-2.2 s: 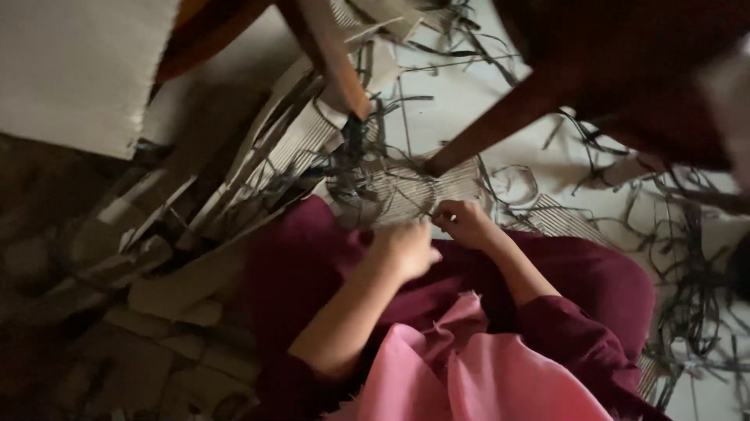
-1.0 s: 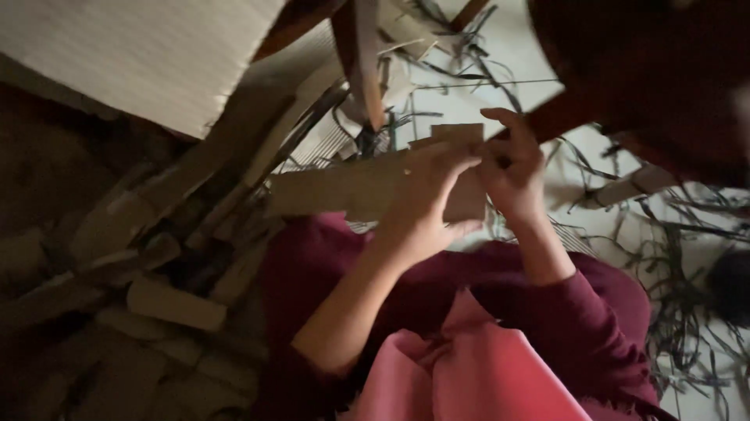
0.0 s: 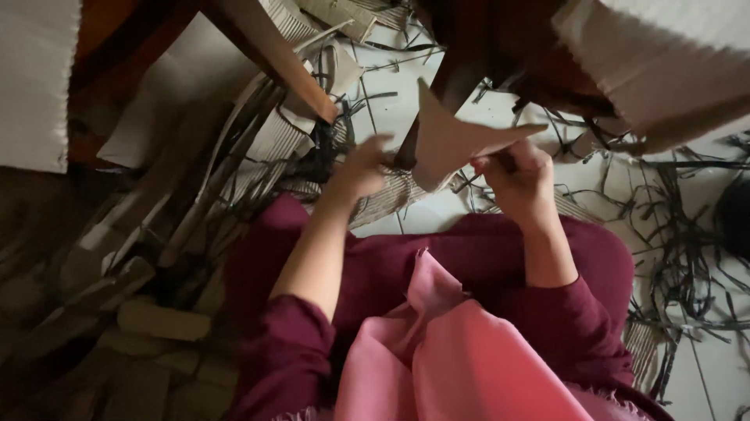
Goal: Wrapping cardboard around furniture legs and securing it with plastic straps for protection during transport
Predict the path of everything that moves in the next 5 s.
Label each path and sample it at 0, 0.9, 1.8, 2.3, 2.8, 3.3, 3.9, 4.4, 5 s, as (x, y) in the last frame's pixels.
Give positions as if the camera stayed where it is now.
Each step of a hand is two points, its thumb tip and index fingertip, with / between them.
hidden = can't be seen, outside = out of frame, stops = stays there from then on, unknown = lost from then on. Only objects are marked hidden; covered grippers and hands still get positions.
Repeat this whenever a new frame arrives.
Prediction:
brown cardboard piece: (448, 143) (432, 114) (431, 115) (431, 115) (431, 115) (429, 118) (424, 118) stops
black plastic strap: (468, 182) hidden (451, 174) (448, 160) (386, 193) (438, 164) (485, 138) (479, 147) (475, 140)
left hand: (380, 174)/(392, 137) (417, 149)/(411, 142) (435, 171)/(436, 160) (425, 145)/(424, 145) (393, 203)/(373, 188) (391, 167)/(365, 157) (383, 169)/(361, 157) (383, 165)/(367, 153) (381, 165)/(366, 152)
right hand: (473, 154)/(479, 161) (455, 128)/(489, 118) (474, 165)/(474, 169) (477, 173)/(478, 166) (560, 198)/(542, 210) (522, 137)/(520, 146) (508, 139)/(506, 139) (500, 123)/(490, 121) (507, 139)/(490, 131)

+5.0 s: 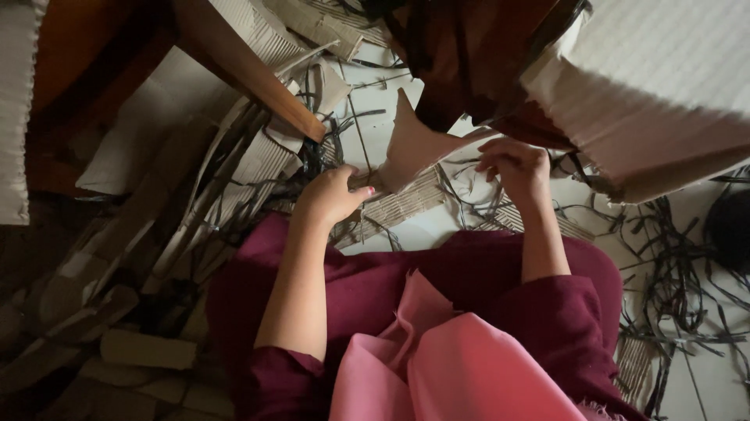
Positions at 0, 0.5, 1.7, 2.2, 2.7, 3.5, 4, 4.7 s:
brown cardboard piece: (412, 147) (414, 148) (413, 149) (413, 149) (413, 149) (414, 154) (417, 154) (424, 158)
black plastic strap: (466, 161) (464, 167) (476, 176) (474, 170) hidden hidden (388, 133) (404, 123)
left hand: (372, 189)/(357, 174) (380, 196)/(361, 182) (370, 184)/(357, 170) (375, 178)/(364, 162) (377, 162)/(364, 137) (380, 136)/(372, 101) (389, 133)/(395, 124) (386, 145)/(399, 137)
right hand: (498, 160)/(481, 153) (472, 162)/(471, 157) (475, 140)/(481, 129) (481, 139)/(475, 138) (482, 137)/(480, 144) (463, 140)/(464, 145) (451, 131)/(455, 146) (494, 150)/(489, 163)

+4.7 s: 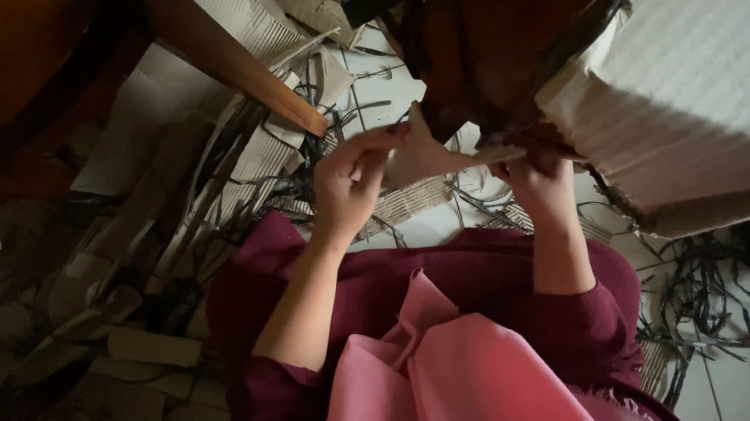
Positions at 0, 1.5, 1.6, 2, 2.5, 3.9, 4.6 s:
brown cardboard piece: (424, 158) (432, 125) stops
black plastic strap: (404, 119) (429, 123) (428, 122) (426, 125) (419, 145) (465, 141) (445, 150)
left hand: (383, 145)/(397, 137) (414, 168)/(464, 146) (413, 170)/(465, 146) (424, 169)/(443, 151) (411, 172)/(425, 167) (437, 147)/(450, 164) (428, 140)/(433, 133)
right hand: (502, 146)/(497, 160) (563, 116)/(557, 90) (529, 136)/(536, 123) (472, 174)/(437, 172) (467, 156)/(431, 160) (454, 155)/(445, 158) (458, 153)/(437, 164)

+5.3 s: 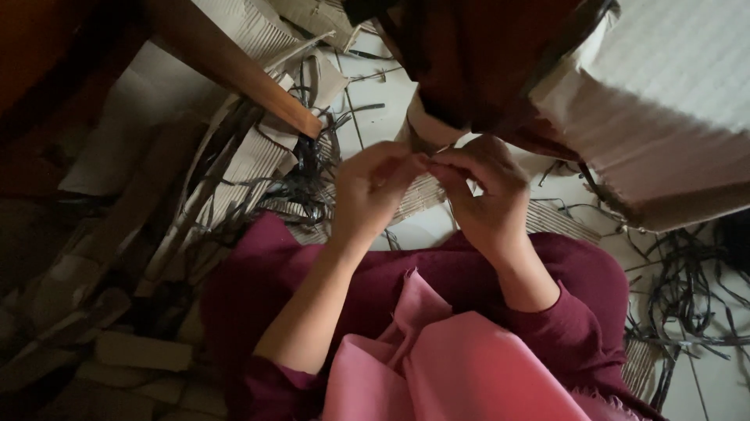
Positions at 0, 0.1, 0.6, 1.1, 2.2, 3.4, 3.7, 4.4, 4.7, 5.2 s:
black plastic strap: (427, 154) (428, 156) (421, 149) (432, 140) (448, 147) (441, 144) (440, 138) (430, 140) stops
left hand: (432, 159)/(423, 160) (422, 155)/(413, 161) (414, 146)/(420, 153) (407, 135)/(410, 140) (442, 146)/(442, 151) (433, 137)/(428, 127) (434, 155)/(432, 144) (439, 153)/(418, 153) (425, 155)/(395, 121) (425, 160)/(390, 116)
right hand: (440, 159)/(441, 154) (442, 159)/(442, 152) (439, 177)/(439, 185) (459, 156)/(462, 168) (454, 173)/(456, 190) (456, 144)/(442, 157) (456, 140)/(442, 152) (457, 149)/(444, 151) (448, 147)/(444, 154) (443, 148)/(440, 153)

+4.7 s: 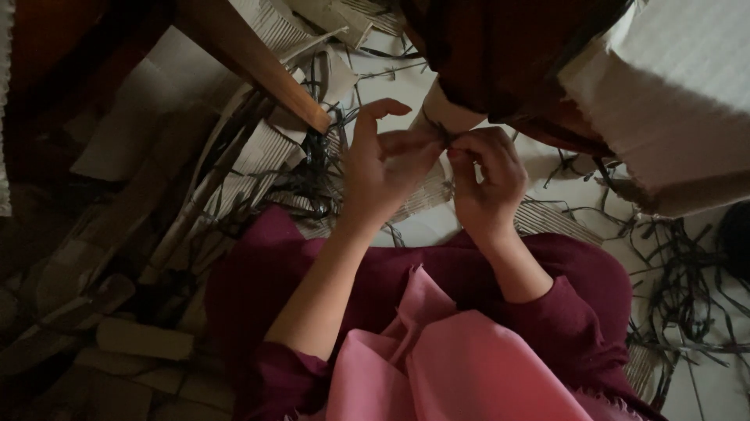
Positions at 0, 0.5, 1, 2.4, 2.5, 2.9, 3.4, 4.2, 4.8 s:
black plastic strap: hidden hidden hidden (318, 198) (323, 201) (341, 197) (343, 232) (417, 201) (391, 244)
left hand: (437, 146)/(408, 111) (436, 151)/(403, 106) (424, 134)/(411, 115) (291, 180)/(299, 169) (290, 179)/(299, 169) (317, 199)/(333, 192) (345, 263)/(355, 247) (372, 218)/(372, 216) (371, 262)/(365, 255)
right hand: (458, 139)/(455, 146) (453, 140)/(451, 144) (465, 142)/(472, 142) (332, 206)/(337, 204) (338, 204)/(342, 204) (361, 194)/(355, 207) (342, 237)/(332, 194) (471, 191)/(464, 188) (413, 234)/(416, 231)

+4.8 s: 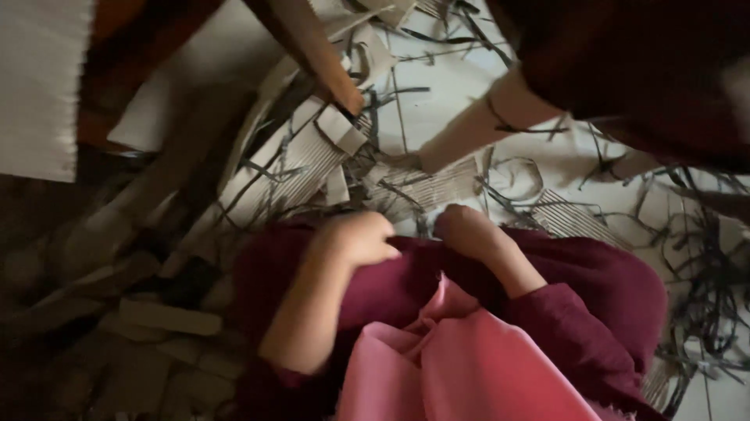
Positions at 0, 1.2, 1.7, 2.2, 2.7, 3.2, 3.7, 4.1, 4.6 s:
black plastic strap: (417, 236) hidden (473, 206) (495, 191) (546, 155) (443, 127) (427, 177) (469, 181) (483, 171)
left hand: (400, 254)/(392, 246) (404, 206)/(416, 177) (449, 195)/(455, 202) (408, 186)/(410, 186) (432, 134)/(414, 110) (439, 120)/(445, 108) (424, 177)/(429, 176) (455, 188)/(451, 186) (462, 171)/(474, 174)
right hand: (439, 228)/(441, 224) (405, 207)/(402, 209) (500, 209)/(501, 232) (535, 187)/(537, 186) (532, 143)/(531, 140) (503, 142)/(508, 155) (498, 161)/(488, 146) (482, 178)/(469, 175) (476, 188)/(463, 184)

